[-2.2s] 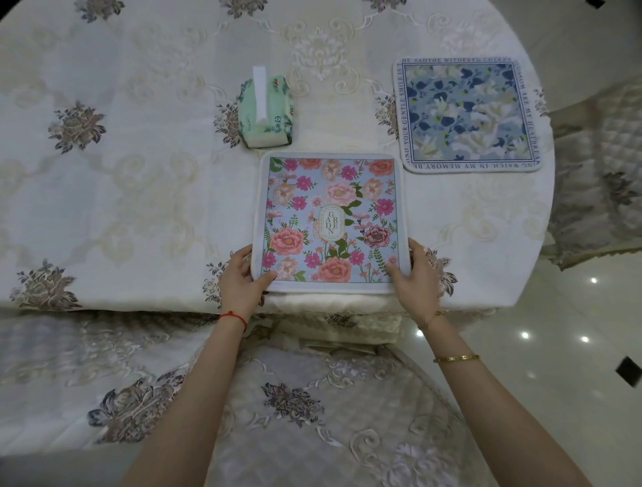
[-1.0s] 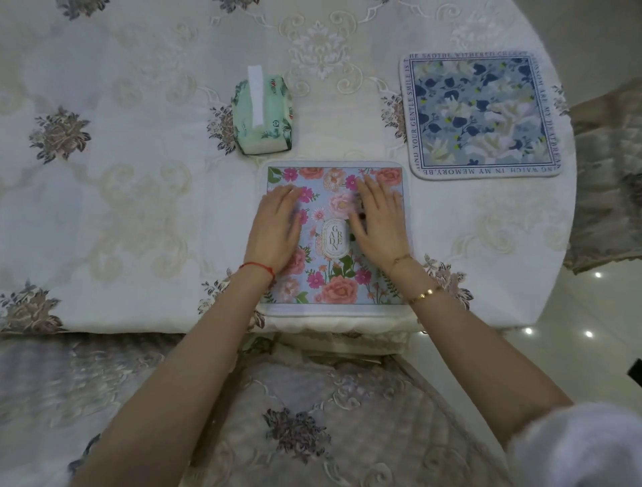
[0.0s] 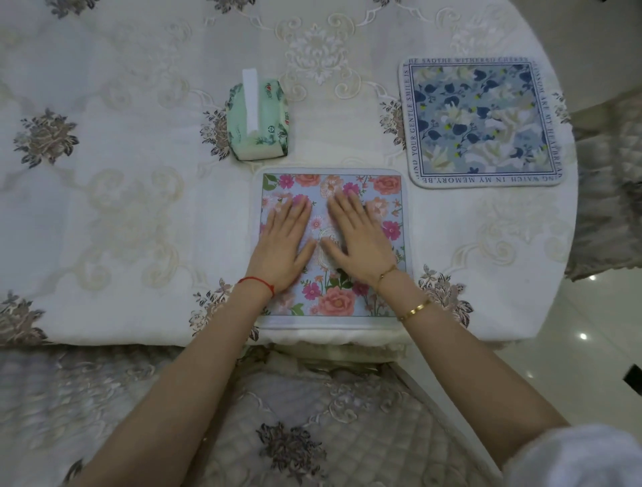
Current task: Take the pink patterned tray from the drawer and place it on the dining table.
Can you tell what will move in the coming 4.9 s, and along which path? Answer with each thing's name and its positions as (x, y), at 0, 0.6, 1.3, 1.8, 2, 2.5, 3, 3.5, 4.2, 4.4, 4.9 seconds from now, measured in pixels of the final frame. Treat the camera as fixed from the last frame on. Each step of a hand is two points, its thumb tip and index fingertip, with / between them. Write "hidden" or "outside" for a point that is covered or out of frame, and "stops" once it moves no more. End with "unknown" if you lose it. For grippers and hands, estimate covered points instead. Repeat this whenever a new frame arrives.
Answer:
left hand: (313, 239)/(306, 203) (293, 270)/(277, 229) (291, 319)/(272, 277) (300, 323)/(274, 279) (298, 300)/(273, 257) (309, 235)/(282, 193) (313, 203)/(295, 166) (286, 215)/(256, 175) (294, 309)/(270, 264) (286, 325)/(260, 286) (285, 365)/(275, 322)
right hand: (324, 236)/(334, 197) (358, 270)/(380, 227) (372, 318)/(390, 275) (373, 326)/(387, 282) (369, 298)/(386, 256) (343, 235)/(352, 199) (314, 203)/(326, 168) (362, 211)/(394, 172) (378, 313)/(404, 266) (373, 322)/(394, 281) (409, 356)/(420, 316)

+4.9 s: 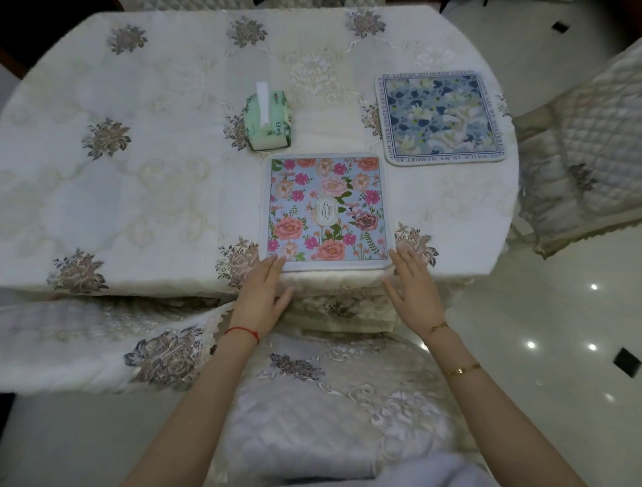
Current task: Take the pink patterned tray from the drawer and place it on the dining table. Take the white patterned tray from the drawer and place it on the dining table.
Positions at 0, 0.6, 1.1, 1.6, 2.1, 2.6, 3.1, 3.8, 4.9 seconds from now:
left hand: (291, 286)/(282, 256) (375, 336)/(376, 309) (591, 402)/(594, 376) outside outside outside outside outside outside
right hand: (384, 277)/(392, 250) (492, 365)/(491, 338) outside outside outside outside outside outside outside

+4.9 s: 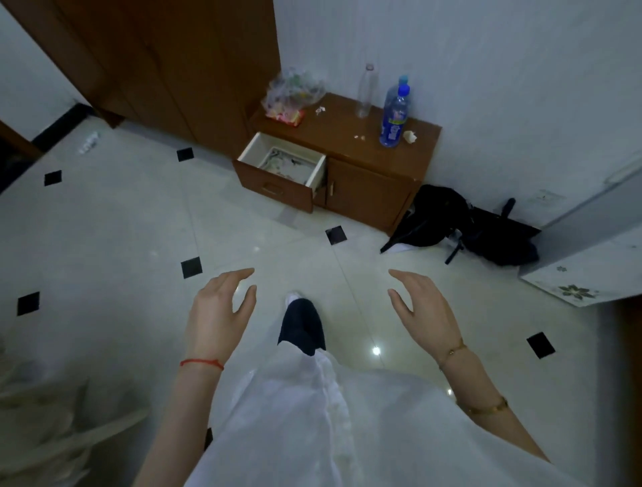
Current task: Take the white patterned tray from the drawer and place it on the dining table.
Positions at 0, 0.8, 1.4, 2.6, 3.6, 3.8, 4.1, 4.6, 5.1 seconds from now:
white floral tray with lettering: (286, 166) (286, 166) (286, 166) (282, 171) (280, 166) (276, 167) (274, 169) (270, 131) (249, 79)
left hand: (251, 290)/(249, 273) (213, 91)/(214, 81) (245, 99)/(250, 93) (264, 168)/(262, 162) (254, 163)/(254, 161) (246, 166)/(247, 162) (243, 166)/(244, 164) (235, 129)/(239, 122) (206, 78)/(208, 67)
right hand: (393, 294)/(394, 276) (300, 109)/(302, 100) (296, 112)/(300, 112) (297, 180)/(304, 185) (298, 175)/(308, 165) (296, 177)/(306, 169) (296, 180)/(306, 170) (291, 146)/(306, 136) (276, 99)/(294, 91)

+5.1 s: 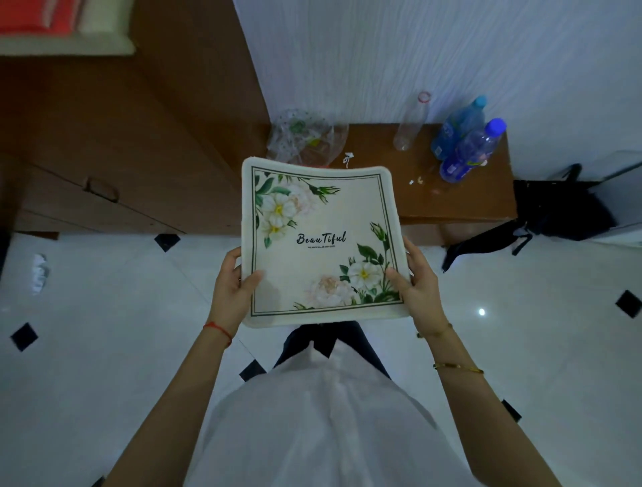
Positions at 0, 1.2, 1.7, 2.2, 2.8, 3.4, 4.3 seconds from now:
white floral tray with lettering: (322, 242) (324, 468) outside outside outside outside outside
left hand: (260, 272)/(254, 253) outside outside outside outside outside outside
right hand: (389, 271)/(401, 240) (393, 402)/(364, 383) outside outside outside outside outside

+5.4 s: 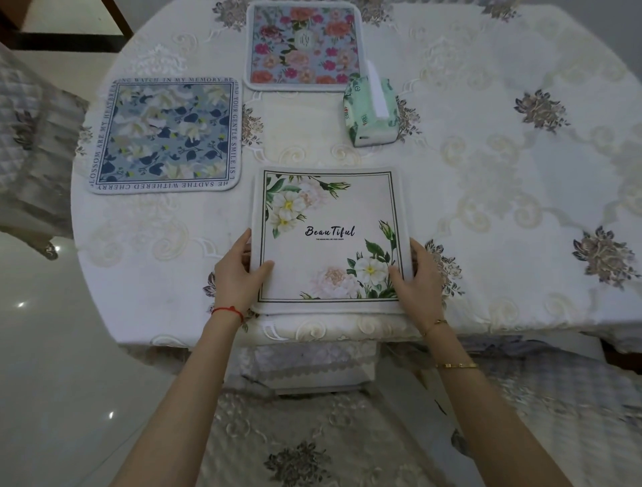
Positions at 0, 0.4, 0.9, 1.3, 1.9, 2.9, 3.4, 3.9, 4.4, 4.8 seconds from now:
left hand: (270, 261)/(251, 229) (273, 223)/(265, 196) (306, 194)/(300, 166) (304, 194)/(281, 164) (305, 228)/(282, 193) (292, 300)/(268, 262) (307, 310)/(280, 271) (299, 254)/(282, 220) (307, 230)/(289, 194) (306, 207)/(291, 172)
right hand: (392, 266)/(408, 242) (367, 217)/(377, 195) (324, 197)/(331, 168) (369, 199)/(388, 171) (346, 231)/(358, 198) (376, 297)/(402, 261) (361, 307)/(377, 271) (345, 251)/(356, 218) (349, 224)/(364, 191) (328, 206)/(339, 172)

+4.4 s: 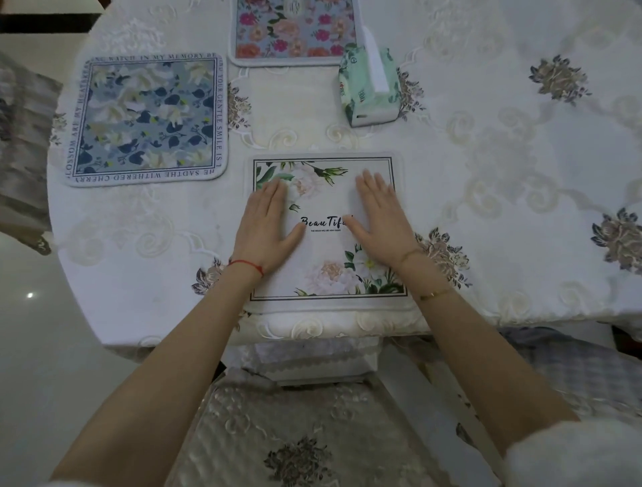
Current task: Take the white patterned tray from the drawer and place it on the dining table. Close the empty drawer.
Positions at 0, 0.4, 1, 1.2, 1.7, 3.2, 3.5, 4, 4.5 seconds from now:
left hand: (302, 221)/(280, 182) (300, 195)/(282, 157) (311, 235)/(293, 193) (293, 244)/(274, 204) (308, 293)/(286, 252) outside outside outside outside
right hand: (346, 214)/(362, 176) (324, 194)/(335, 155) (321, 231)/(333, 191) (353, 237)/(367, 198) (330, 293)/(345, 251) outside outside outside outside

